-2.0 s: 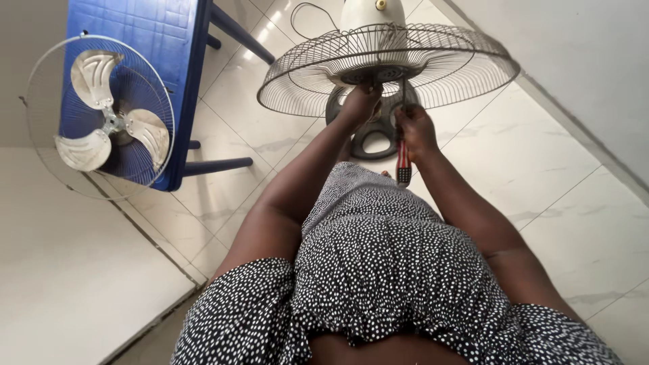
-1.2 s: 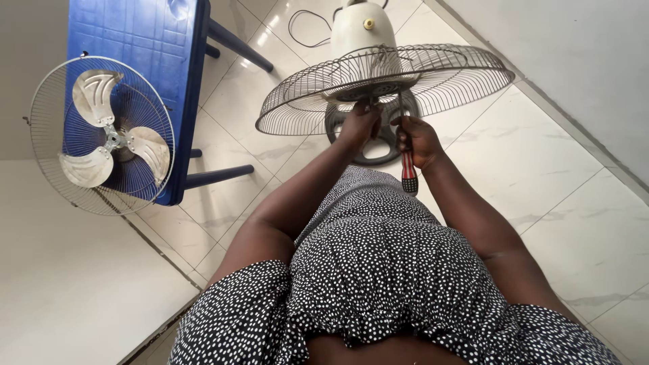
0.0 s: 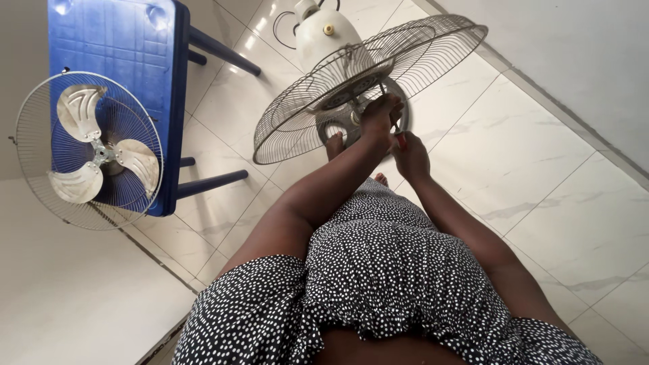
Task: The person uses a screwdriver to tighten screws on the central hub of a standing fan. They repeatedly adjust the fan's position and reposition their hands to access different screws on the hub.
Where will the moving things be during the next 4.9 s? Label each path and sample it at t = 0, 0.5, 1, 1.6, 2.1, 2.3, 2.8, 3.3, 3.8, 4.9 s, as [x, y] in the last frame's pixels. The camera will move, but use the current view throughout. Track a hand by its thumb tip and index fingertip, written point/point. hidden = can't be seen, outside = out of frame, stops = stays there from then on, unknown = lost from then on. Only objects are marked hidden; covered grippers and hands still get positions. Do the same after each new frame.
screwdriver with red and black handle: [396, 126] [397, 126] [393, 119] [390, 128] [389, 123] [389, 125] [400, 122] [380, 134] [389, 125] [386, 140]
left hand: [391, 98]/[394, 96] [381, 93]/[387, 89] [384, 98]/[388, 99] [381, 97]/[387, 95] [384, 93]/[386, 97] [384, 96]/[388, 100] [357, 99]/[361, 104] [345, 97]/[351, 99] [345, 97]/[352, 104] [350, 87]/[354, 98]
right hand: [392, 145]/[396, 138] [394, 139]/[392, 146] [399, 130]/[399, 125] [387, 130]/[387, 140] [384, 140]/[392, 139] [387, 142]/[389, 141] [397, 137]/[408, 130] [388, 143]/[377, 147] [380, 135]/[388, 138] [376, 143]/[379, 153]

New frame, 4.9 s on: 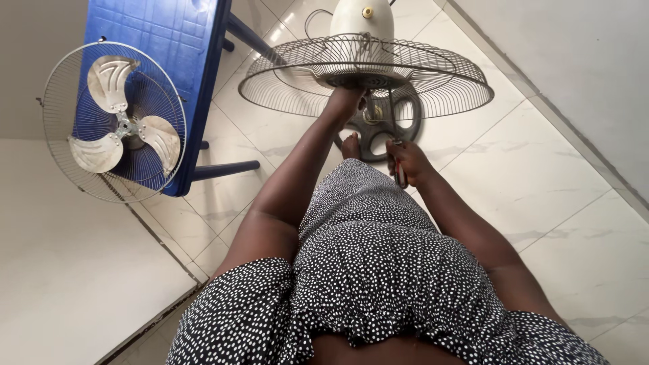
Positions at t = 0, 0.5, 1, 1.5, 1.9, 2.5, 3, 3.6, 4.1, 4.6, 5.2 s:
screwdriver with red and black handle: [396, 140] [398, 124] [413, 113] [401, 114] [411, 132] [409, 142] [495, 119] [509, 78] [504, 83] [503, 88] [509, 117]
left hand: [366, 83]/[369, 95] [363, 84]/[368, 93] [361, 83]/[361, 93] [385, 106]/[378, 109] [386, 79]/[393, 81] [382, 77]/[387, 77] [384, 80]/[391, 86] [364, 87]/[372, 107] [368, 95]/[365, 104] [368, 99]/[364, 112] [368, 92]/[371, 108]
right hand: [386, 141]/[388, 152] [394, 136]/[399, 134] [411, 127]/[421, 112] [386, 122]/[394, 119] [397, 139]/[405, 138] [397, 152]/[403, 152] [471, 108]/[488, 104] [481, 74]/[490, 78] [485, 69]/[492, 81] [488, 74]/[496, 78] [488, 101]/[500, 96]

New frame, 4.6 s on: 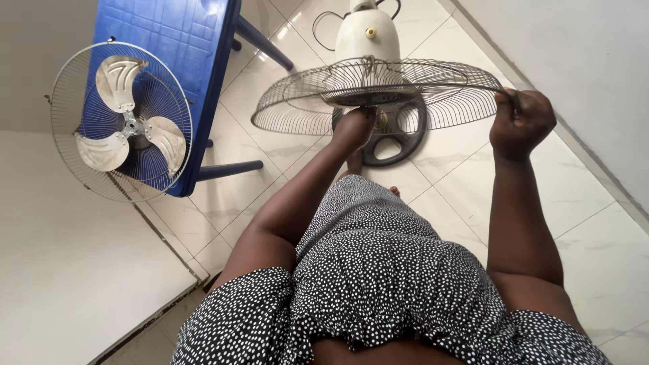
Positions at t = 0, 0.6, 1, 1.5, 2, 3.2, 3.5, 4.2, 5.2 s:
standing fan with wire rear guard: [370, 93] [374, 89] [379, 85] [375, 76] [369, 76] [371, 79] [370, 81] [373, 83] [368, 95]
screwdriver with red and black handle: [512, 103] [517, 133] [421, 151] [421, 160] [427, 147] [401, 129] [402, 131] [399, 147] [404, 125]
left hand: [375, 107]/[371, 119] [376, 100]/[378, 116] [379, 123]/[385, 130] [403, 89]/[405, 87] [396, 91]/[399, 83] [394, 87]/[401, 86] [397, 91]/[405, 94] [406, 100]/[406, 104] [407, 109]/[409, 105]
right hand: [498, 89]/[506, 94] [496, 116]/[509, 112] [414, 151]/[409, 153] [407, 163]/[409, 164] [414, 152]/[416, 146] [400, 131]/[401, 123] [400, 131]/[399, 124] [398, 132]/[401, 127] [398, 136]/[396, 125]

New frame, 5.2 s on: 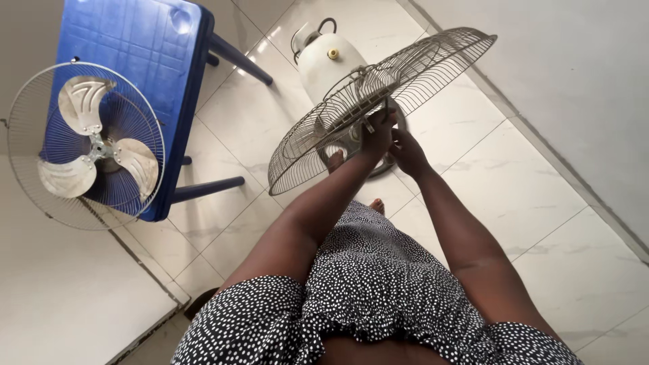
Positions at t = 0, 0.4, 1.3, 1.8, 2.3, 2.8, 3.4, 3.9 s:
screwdriver with red and black handle: [391, 132] [397, 127] [409, 131] [407, 133] [404, 137] [406, 138] [404, 137] [412, 151]
left hand: [394, 116]/[395, 111] [401, 110]/[399, 109] [409, 118]/[408, 120] [400, 117]/[406, 115] [401, 118]/[406, 121] [396, 116]/[405, 117] [386, 110]/[394, 103] [388, 111]/[396, 114]
right hand: [386, 143]/[383, 133] [397, 132]/[398, 127] [398, 139]/[408, 130] [403, 142]/[406, 134] [405, 141]/[401, 141] [403, 145]/[406, 138] [402, 146]/[405, 139] [410, 163]/[412, 157]

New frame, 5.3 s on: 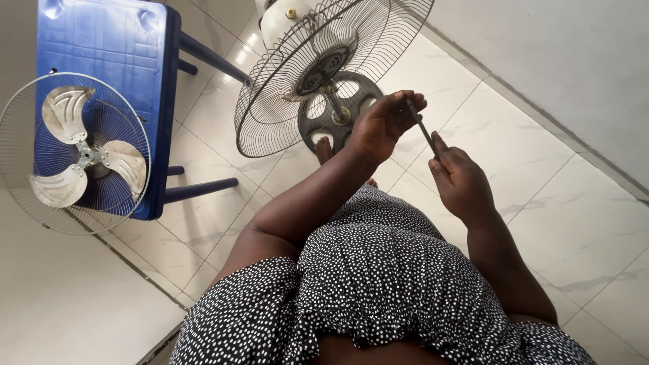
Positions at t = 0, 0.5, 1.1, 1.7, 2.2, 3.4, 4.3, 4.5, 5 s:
standing fan with wire rear guard: [322, 70] [322, 70] [322, 70] [322, 70] [327, 80] [330, 86] stops
screwdriver with red and black handle: [430, 143] [433, 145] [429, 163] [402, 150] [399, 142] [395, 118] stops
left hand: [397, 96]/[409, 96] [405, 102]/[419, 102] [403, 92]/[415, 96] [373, 85]/[381, 84] [362, 95]/[369, 90] [366, 83]/[363, 74] [363, 81]/[363, 75] [364, 77]/[369, 74] [362, 76]/[363, 72]
right hand: [431, 162]/[433, 133] [436, 164]/[437, 138] [426, 161]/[415, 143] [397, 179]/[403, 149] [403, 165]/[414, 150] [404, 139]/[409, 129] [416, 118]/[406, 130] [417, 114]/[409, 123] [413, 123]/[409, 119]

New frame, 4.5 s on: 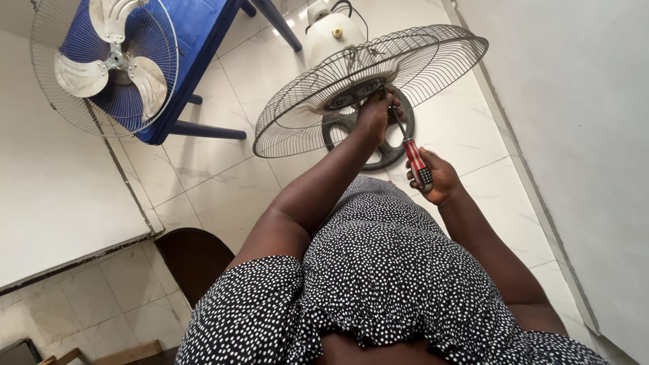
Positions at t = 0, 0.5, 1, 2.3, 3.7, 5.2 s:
left hand: [389, 94]/[395, 93] [388, 93]/[390, 89] [386, 90]/[386, 88] [384, 87]/[385, 82] [379, 86]/[382, 79] [420, 160]/[429, 134]
right hand: [423, 149]/[413, 154] [417, 157]/[414, 151] [409, 171]/[424, 157] [420, 162]/[418, 154] [417, 151]/[404, 156] [407, 158]/[408, 151]

